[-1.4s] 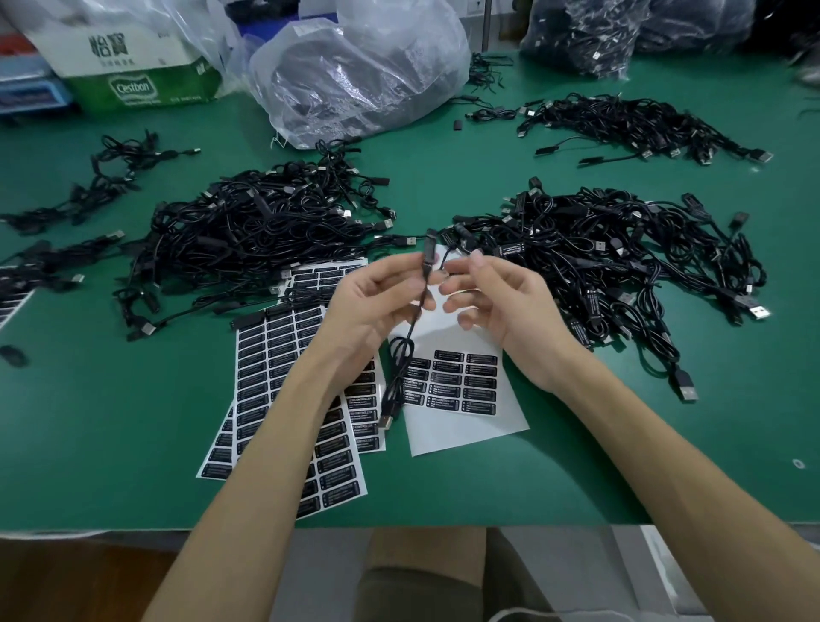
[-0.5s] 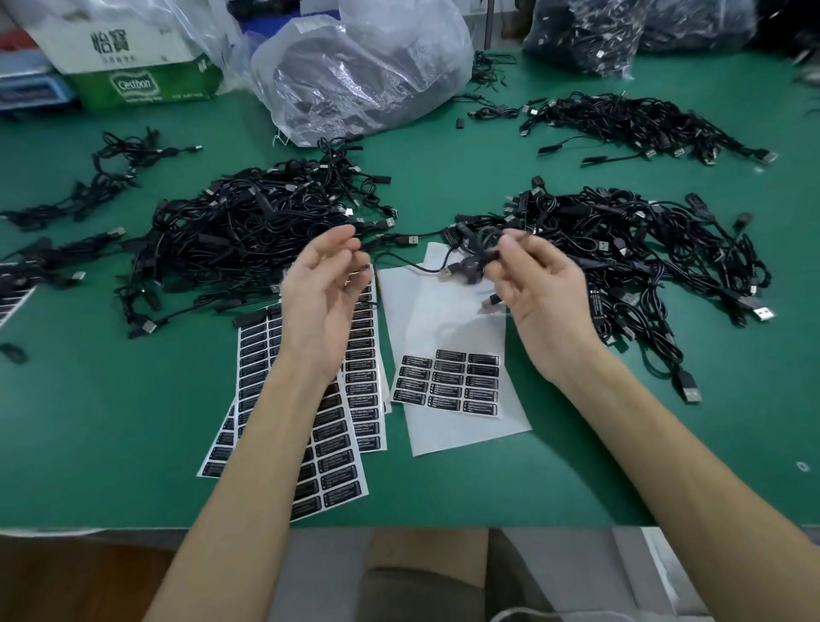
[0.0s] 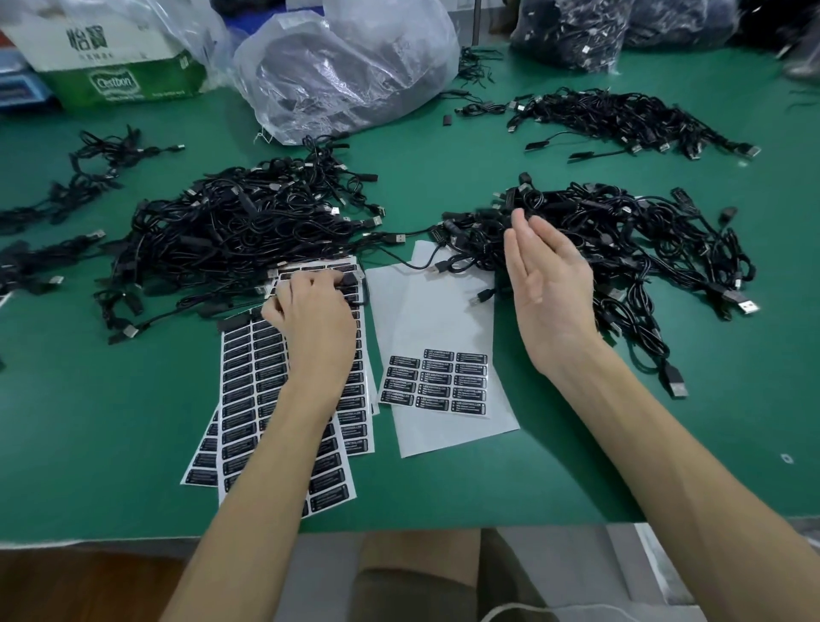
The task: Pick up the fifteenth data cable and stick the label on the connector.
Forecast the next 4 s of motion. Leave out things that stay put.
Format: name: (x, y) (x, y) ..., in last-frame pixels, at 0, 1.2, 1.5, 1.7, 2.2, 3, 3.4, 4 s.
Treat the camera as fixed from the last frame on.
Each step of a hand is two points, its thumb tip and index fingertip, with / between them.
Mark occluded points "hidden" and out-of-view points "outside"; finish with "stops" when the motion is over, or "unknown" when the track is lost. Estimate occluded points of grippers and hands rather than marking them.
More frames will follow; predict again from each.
bundled black USB cable: (341, 282) (402, 317) (387, 340) (339, 377) (346, 376) (348, 379) stops
small partly used label sheet: (436, 375) (436, 375) (436, 375) (436, 375) (408, 368) stops
left hand: (321, 291)/(334, 269) (373, 257)/(395, 279) (336, 248)/(373, 270) (352, 257)/(386, 281) (373, 260)/(399, 283) (388, 272)/(406, 297) stops
right hand: (519, 231)/(524, 223) (411, 340)/(412, 318) (408, 342)/(398, 332) (440, 295)/(428, 289) (411, 360)/(407, 313) (409, 349)/(405, 316) (415, 341)/(408, 315) (413, 344)/(400, 329)

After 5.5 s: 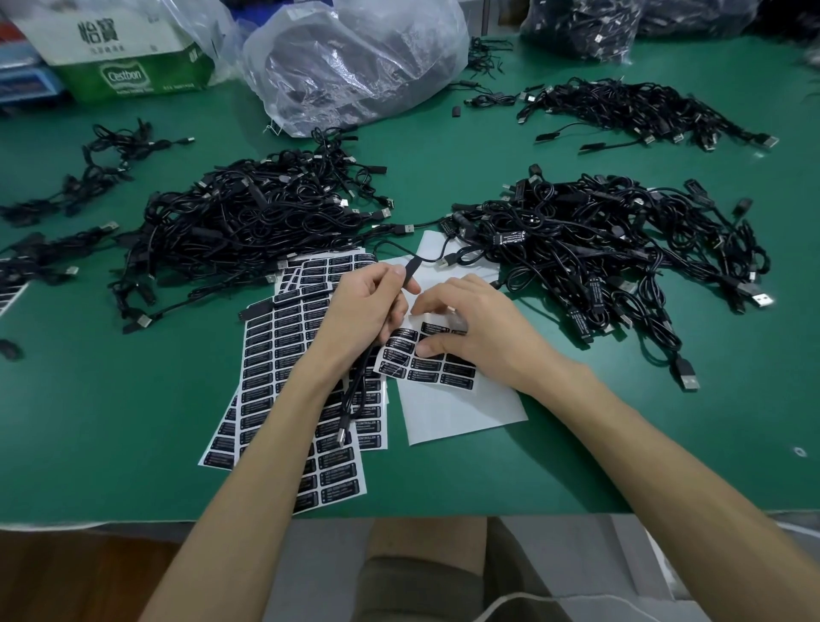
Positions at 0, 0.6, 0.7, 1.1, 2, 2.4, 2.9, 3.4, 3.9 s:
bundled black USB cable: (356, 377) (355, 376) (355, 377) (356, 376) (362, 380) (368, 380) (369, 381) (369, 383) (372, 390)
small partly used label sheet: (427, 354) (426, 359) (425, 362) (426, 358) (438, 330) (429, 318) (424, 317) (425, 320) (439, 332)
left hand: (398, 266)/(415, 291) (398, 267)/(414, 292) (398, 267)/(414, 292) (389, 262)/(407, 285) (428, 296)/(430, 286) (420, 283)/(419, 286) (418, 280)/(418, 288) (423, 283)/(419, 294) (447, 304)/(402, 330)
right hand: (410, 349)/(416, 312) (411, 352)/(417, 317) (410, 354)/(416, 322) (410, 348)/(421, 317) (430, 306)/(441, 290) (454, 281)/(445, 281) (445, 292)/(442, 286) (443, 295)/(444, 289) (442, 283)/(438, 280)

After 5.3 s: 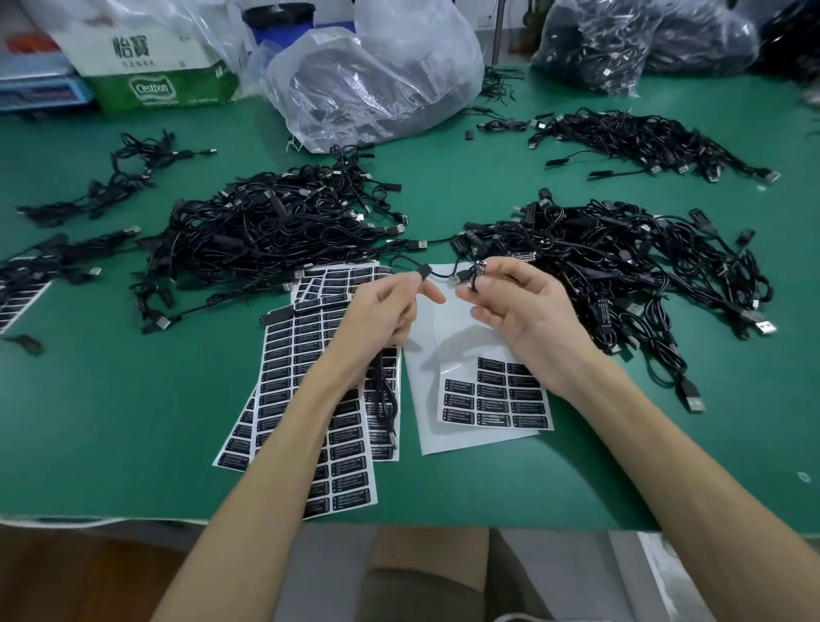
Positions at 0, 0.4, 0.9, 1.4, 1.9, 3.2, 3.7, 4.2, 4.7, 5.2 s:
bundled black USB cable: (382, 389) (377, 390) (381, 388) (380, 389) (381, 392) (379, 394) (374, 400) (374, 398) (384, 379) (390, 338)
small black sticker label: (475, 273) (463, 281) (467, 282) (460, 296) (456, 306) (456, 312) (451, 316) (452, 312) hidden hidden
left hand: (417, 274)/(438, 299) (417, 287)/(441, 291) (437, 296)/(450, 313) (432, 303)/(449, 311) (441, 311)/(449, 307) (437, 315)/(446, 308) (440, 317)/(437, 317) (431, 315)/(433, 315) (443, 298)/(440, 311) (420, 278)/(429, 286)
right hand: (476, 286)/(486, 270) (469, 297)/(467, 278) (476, 292)/(465, 276) (479, 300)/(463, 274) (476, 306)/(461, 283) (473, 310)/(459, 291) (463, 313)/(451, 296) (468, 292)/(459, 291) (481, 281)/(474, 290) (470, 282)/(479, 260)

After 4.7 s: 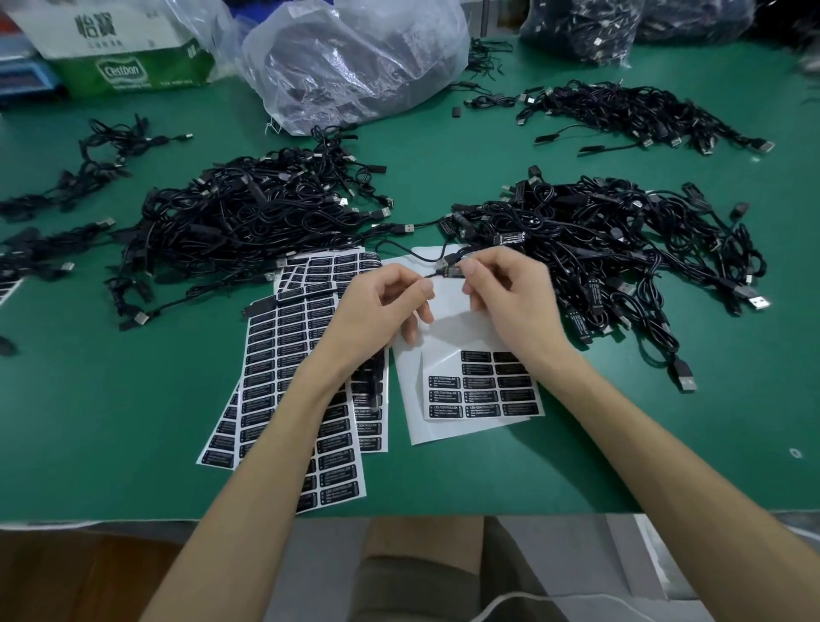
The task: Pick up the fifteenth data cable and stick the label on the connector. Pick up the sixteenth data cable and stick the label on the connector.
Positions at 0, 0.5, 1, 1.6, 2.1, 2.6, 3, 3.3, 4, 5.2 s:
bundled black USB cable: (372, 368) (376, 327) (436, 291) (473, 248) hidden hidden hidden hidden hidden hidden
bundled black USB cable: hidden hidden hidden hidden hidden hidden hidden (366, 234) (443, 298) (364, 371)
left hand: (430, 283)/(427, 297) (405, 263)/(415, 272) (402, 265)/(407, 257) (427, 300)/(440, 301) (425, 300)/(439, 302) (400, 221)/(412, 219) (340, 237)/(349, 219) (367, 230)/(360, 225) (395, 274)/(430, 265) (453, 247)/(455, 270)
right hand: (468, 264)/(461, 274) (457, 266)/(467, 243) (439, 283)/(421, 299) (488, 243)/(492, 224) (451, 275)/(459, 238) (450, 271)/(430, 271) (448, 274)/(428, 275) (447, 272)/(428, 277) (451, 279)/(436, 273) (479, 246)/(439, 284)

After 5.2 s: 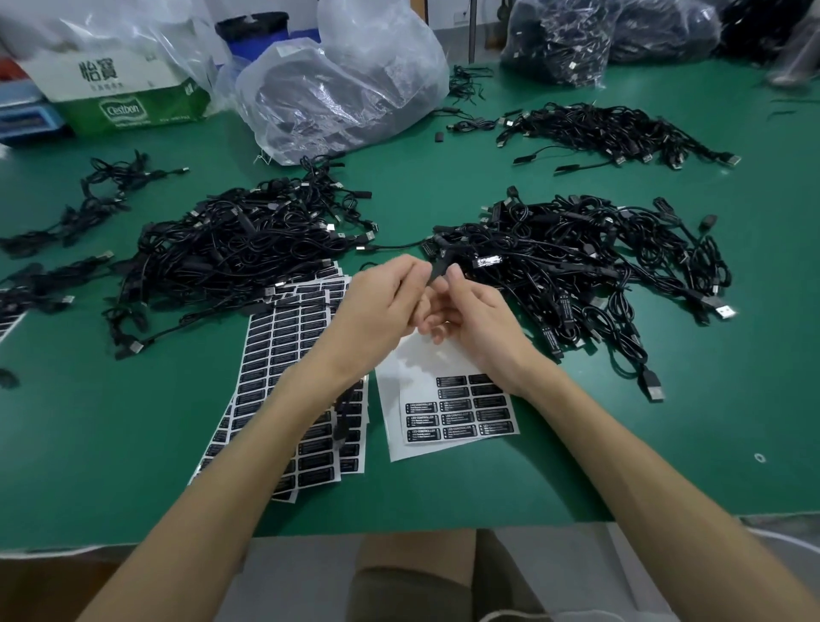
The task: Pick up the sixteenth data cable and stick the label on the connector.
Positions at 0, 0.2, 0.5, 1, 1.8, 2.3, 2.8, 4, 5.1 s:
bundled black USB cable: (346, 391) (319, 372) (294, 376) (285, 379) (371, 312) (380, 308) (376, 305) (408, 305) (406, 318)
small partly used label sheet: (456, 398) (456, 398) (456, 398) (443, 385) (407, 350) (409, 352) (408, 352) (432, 396) (432, 396)
small black sticker label: hidden hidden hidden hidden hidden (415, 324) (438, 296) (425, 301) (412, 317)
left hand: (425, 271)/(429, 292) (424, 274)/(422, 312) (445, 357)/(432, 352) (445, 379)/(435, 338) (402, 303)/(396, 328) (408, 310)/(401, 323) (396, 291)/(403, 311) (388, 311)/(400, 312) (400, 320)/(406, 313)
right hand: (452, 268)/(417, 305) (450, 270)/(421, 305) (457, 266)/(422, 298) (472, 250)/(432, 279) (412, 328)/(410, 314) (412, 325)/(411, 319) (443, 287)/(443, 286) (426, 299)/(431, 295) (419, 314)/(432, 307)

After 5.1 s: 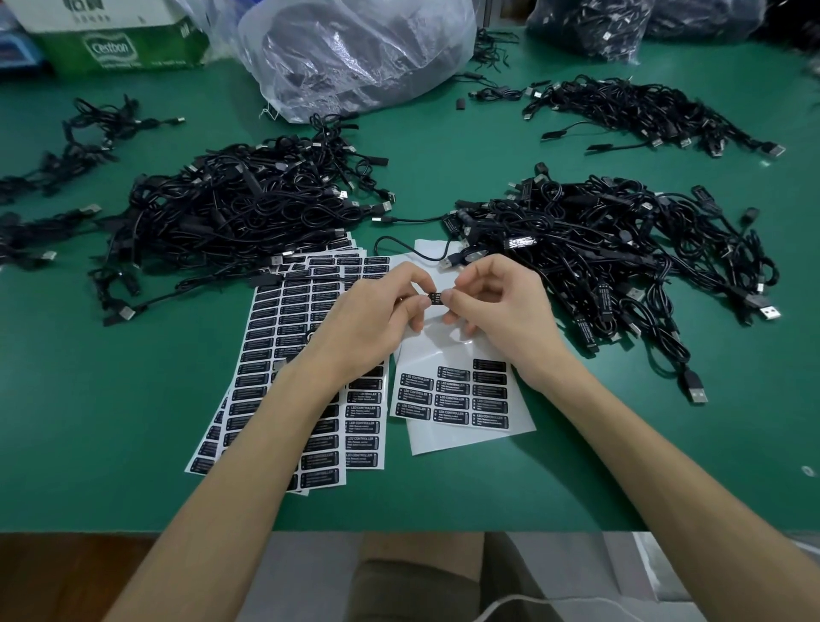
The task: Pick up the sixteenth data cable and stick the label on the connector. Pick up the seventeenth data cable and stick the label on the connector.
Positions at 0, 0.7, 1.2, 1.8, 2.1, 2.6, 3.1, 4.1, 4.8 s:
bundled black USB cable: (429, 299) (432, 300) (431, 299) (427, 289) (427, 282) (433, 289) (433, 281) hidden hidden
left hand: (422, 300)/(429, 294) (425, 301)/(430, 295) (422, 297)/(433, 295) (410, 285)/(426, 285) (405, 278)/(418, 278) (424, 284)/(425, 302) (404, 260)/(406, 279) (361, 252)/(372, 247) (370, 207)/(372, 207)
right hand: (444, 295)/(459, 288) (445, 298)/(458, 293) (444, 298)/(455, 295) (448, 292)/(445, 294) (471, 285)/(446, 278) (448, 286)/(444, 287) (469, 267)/(467, 273) (450, 263)/(450, 245) (462, 261)/(435, 274)

